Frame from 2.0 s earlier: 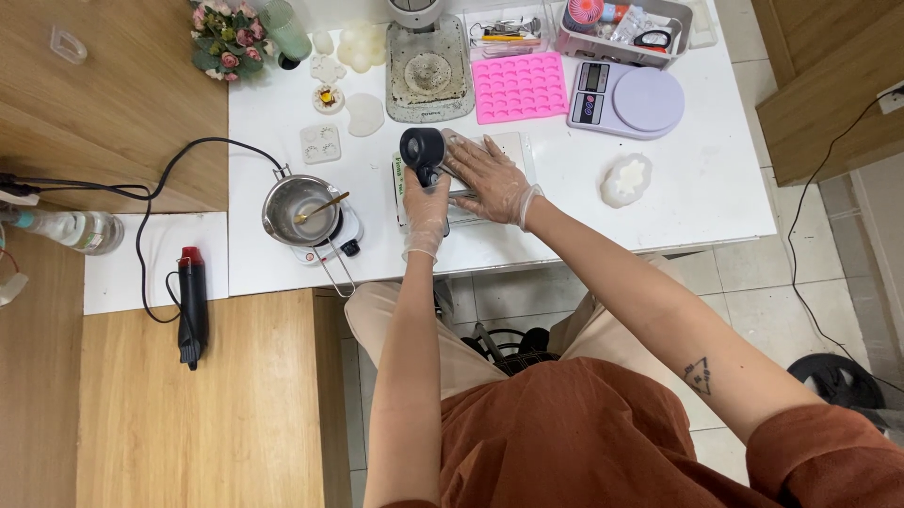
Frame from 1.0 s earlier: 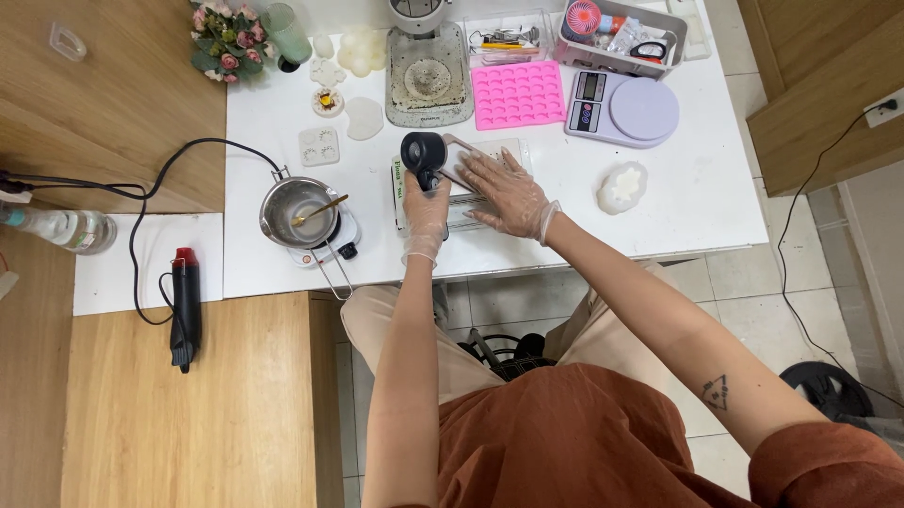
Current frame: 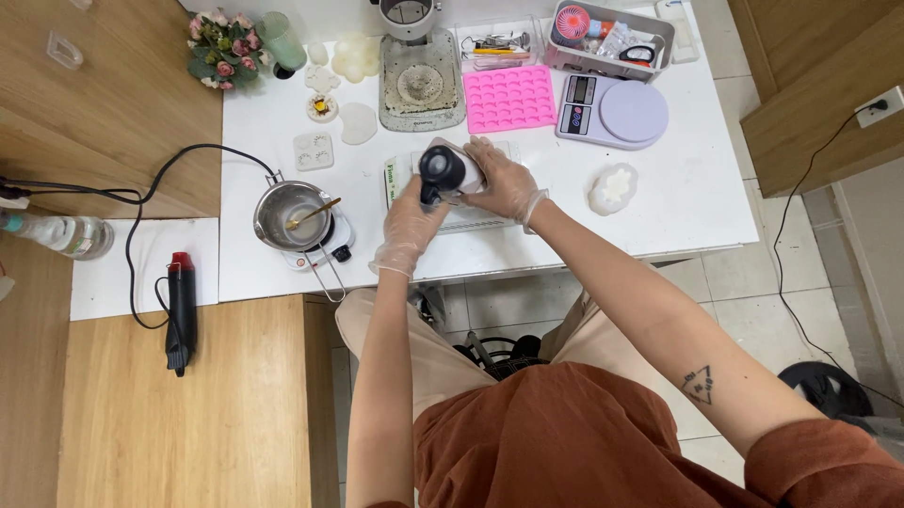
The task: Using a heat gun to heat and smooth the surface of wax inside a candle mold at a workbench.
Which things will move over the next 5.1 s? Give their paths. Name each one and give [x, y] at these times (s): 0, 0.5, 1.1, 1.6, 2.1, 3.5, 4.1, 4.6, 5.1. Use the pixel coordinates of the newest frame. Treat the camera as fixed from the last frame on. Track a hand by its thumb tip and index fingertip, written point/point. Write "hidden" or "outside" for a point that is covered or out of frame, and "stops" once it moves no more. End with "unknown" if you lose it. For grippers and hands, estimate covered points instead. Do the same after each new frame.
black handheld heat gun with round top: [441, 171] [441, 157] [452, 157] [459, 159] [438, 141] [413, 150] [440, 166] [434, 160] [439, 147]
left hand: [450, 204]/[433, 182] [449, 192]/[429, 168] [454, 190]/[434, 165] [467, 194]/[443, 153] [448, 174]/[431, 157] [436, 173]/[414, 168] [454, 188]/[431, 179] [449, 182]/[426, 176] [453, 179]/[431, 167]

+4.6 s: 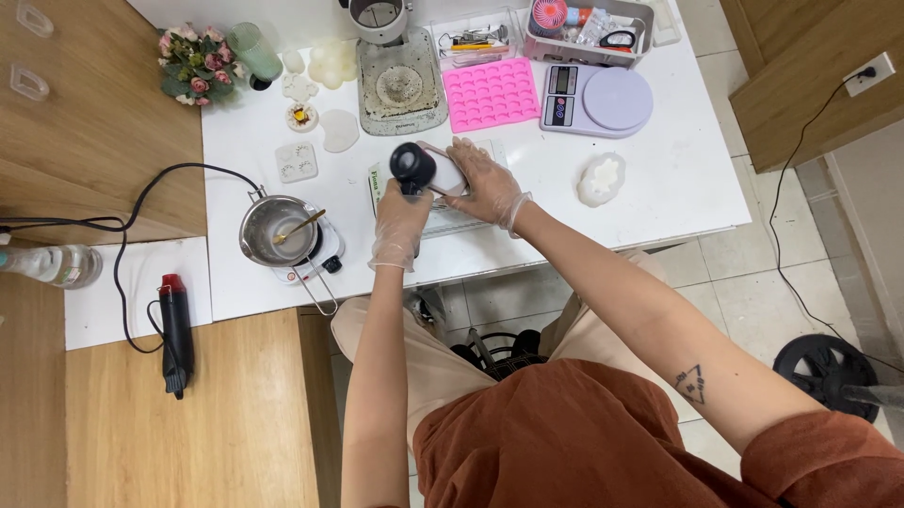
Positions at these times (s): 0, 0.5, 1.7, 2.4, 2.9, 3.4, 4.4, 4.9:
black handheld heat gun with round top: [411, 167] [414, 154] [437, 163] [447, 163] [403, 146] [444, 163] [431, 164] [416, 156]
left hand: [427, 188]/[405, 183] [431, 185]/[408, 174] [446, 198]/[424, 165] [452, 196]/[430, 179] [417, 174]/[395, 164] [444, 194]/[422, 169] [428, 194]/[408, 170] [415, 195]/[399, 168]

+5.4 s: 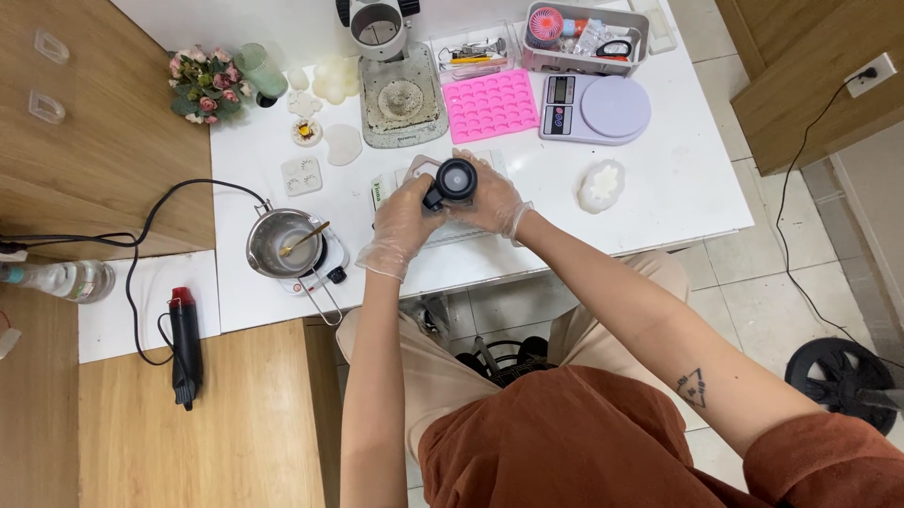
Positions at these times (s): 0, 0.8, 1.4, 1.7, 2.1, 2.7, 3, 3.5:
black handheld heat gun with round top: [455, 181] [429, 176] [424, 169] [427, 169] [433, 172] [436, 175] [433, 175] [427, 174]
left hand: [446, 214]/[429, 193] [433, 210]/[413, 183] [437, 196]/[418, 187] [437, 196]/[419, 186] [442, 201]/[424, 174] [444, 208]/[419, 169] [443, 209]/[420, 183] [439, 202]/[413, 180]

